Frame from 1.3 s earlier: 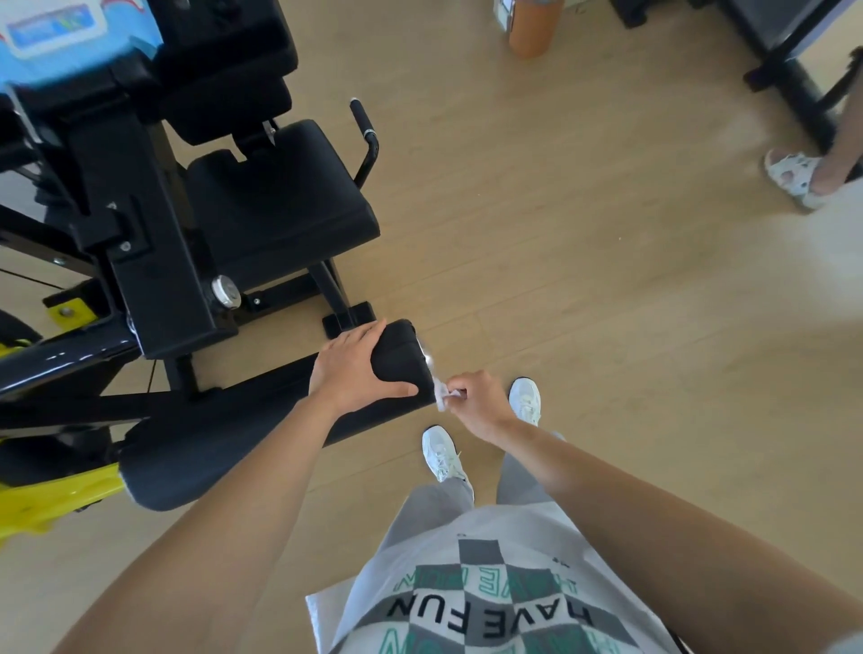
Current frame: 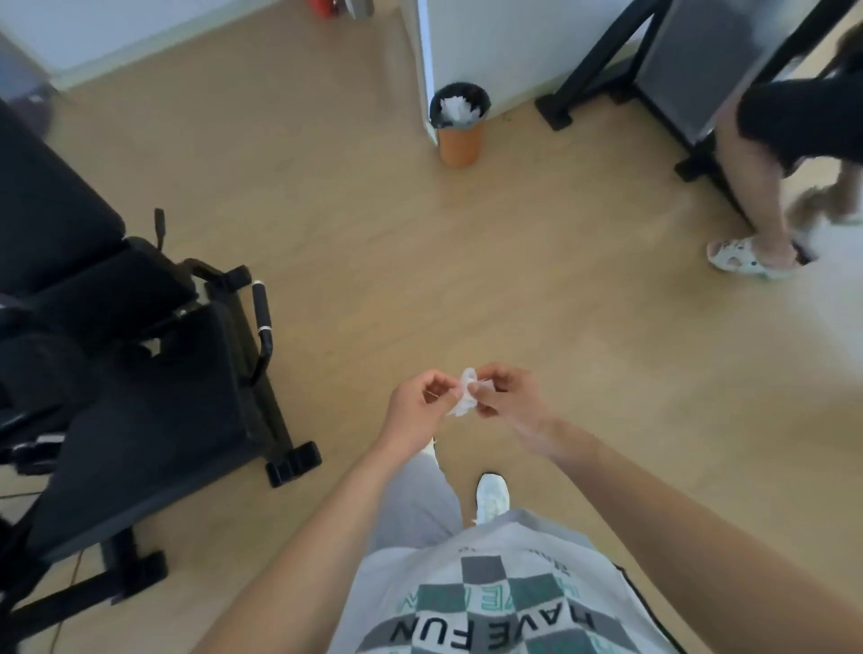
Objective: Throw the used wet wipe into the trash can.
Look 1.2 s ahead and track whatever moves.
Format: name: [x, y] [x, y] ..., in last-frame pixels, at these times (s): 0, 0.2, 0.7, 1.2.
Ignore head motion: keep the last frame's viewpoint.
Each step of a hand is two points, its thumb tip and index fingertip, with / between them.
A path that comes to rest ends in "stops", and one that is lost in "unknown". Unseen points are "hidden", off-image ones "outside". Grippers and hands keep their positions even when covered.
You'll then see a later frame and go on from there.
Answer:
white wet wipe: [467, 392] [459, 303] [435, 108] [453, 55]
left hand: [459, 393]/[459, 392] [445, 305]/[446, 303] [430, 114]/[425, 98] [442, 52]/[437, 49]
right hand: [469, 387]/[471, 388] [469, 307]/[463, 291] [445, 122]/[445, 114] [461, 64]/[467, 71]

